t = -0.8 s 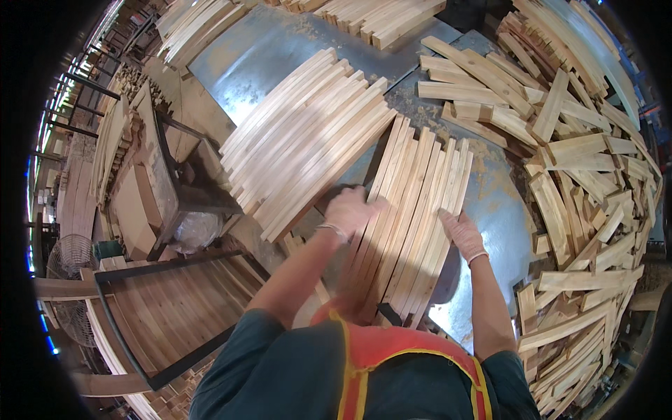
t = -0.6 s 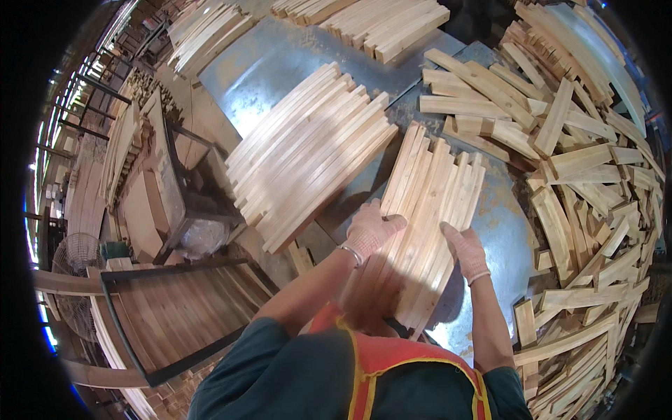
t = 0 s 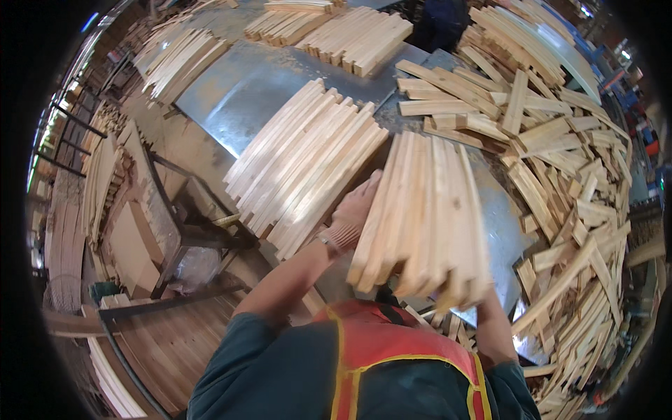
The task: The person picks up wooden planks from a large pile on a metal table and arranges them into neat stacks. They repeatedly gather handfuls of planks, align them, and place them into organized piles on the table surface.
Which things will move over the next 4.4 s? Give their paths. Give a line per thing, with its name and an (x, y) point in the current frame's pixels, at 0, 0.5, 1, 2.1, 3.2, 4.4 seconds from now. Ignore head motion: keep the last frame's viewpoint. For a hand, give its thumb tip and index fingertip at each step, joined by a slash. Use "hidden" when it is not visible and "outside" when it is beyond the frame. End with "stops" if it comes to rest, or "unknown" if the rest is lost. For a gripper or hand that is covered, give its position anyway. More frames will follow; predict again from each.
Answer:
narrow bundle of wooden planks: (425, 215) (399, 220) (398, 202) (359, 62) stops
wide bundle of pale wooden planks: (304, 166) (304, 166) (304, 166) (304, 166) (310, 159) (357, 35)
left hand: (375, 208)/(374, 176) (345, 253)/(330, 227) (355, 264)/(337, 214) (314, 58)/(303, 52) (273, 145)/(270, 145) (353, 16)/(359, 3)
right hand: (465, 230)/(455, 218) (423, 251)/(437, 246) (409, 249)/(405, 247) (391, 72)/(398, 72) (333, 183)/(332, 186) (366, 87)/(365, 92)

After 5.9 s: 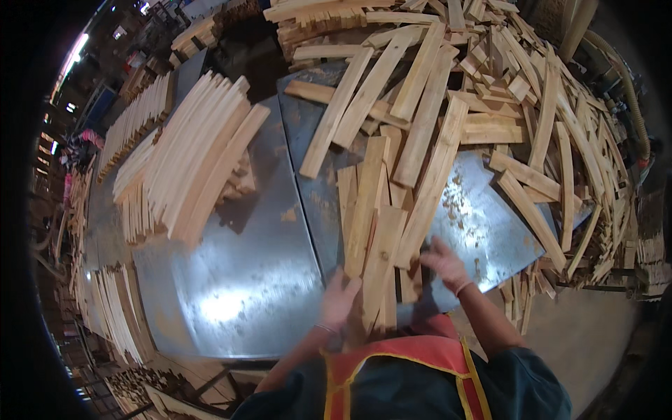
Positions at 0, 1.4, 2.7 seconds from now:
small bunch of wooden planks: (378, 257) (292, 288) (289, 320)
long wooden plank: hidden (355, 267) (327, 282)
long wooden plank: (433, 181) (379, 244) (389, 259)
left hand: (358, 277)/(343, 266) (331, 341)/(292, 331) (344, 356)/(328, 332)
right hand: (422, 251)/(429, 232) (385, 275)/(381, 244) (388, 284)/(388, 259)

